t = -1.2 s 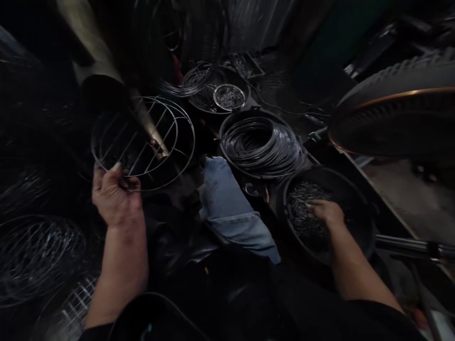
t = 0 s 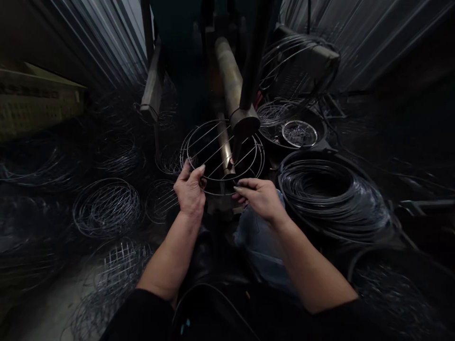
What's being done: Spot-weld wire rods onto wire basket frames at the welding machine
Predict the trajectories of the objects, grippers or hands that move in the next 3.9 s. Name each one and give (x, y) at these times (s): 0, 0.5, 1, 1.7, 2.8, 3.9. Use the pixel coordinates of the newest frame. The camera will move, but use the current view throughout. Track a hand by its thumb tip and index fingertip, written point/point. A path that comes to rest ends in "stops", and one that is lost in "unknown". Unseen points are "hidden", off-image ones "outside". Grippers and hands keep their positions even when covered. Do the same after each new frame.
round wire basket frame: (221, 157) (214, 155) (217, 150) (219, 148) (216, 153) (218, 149)
short wire rod: (240, 185) (239, 179) (235, 174) stops
left hand: (205, 165)/(193, 156) (197, 164)/(185, 155) (198, 158)/(188, 149) (199, 155)/(189, 146) (194, 152)/(180, 145) (197, 153)/(180, 145)
right hand: (234, 186)/(234, 185) (233, 179)/(234, 179) (233, 175)/(233, 175) (234, 172)/(234, 172) (230, 176)/(232, 172) (232, 171)/(232, 172)

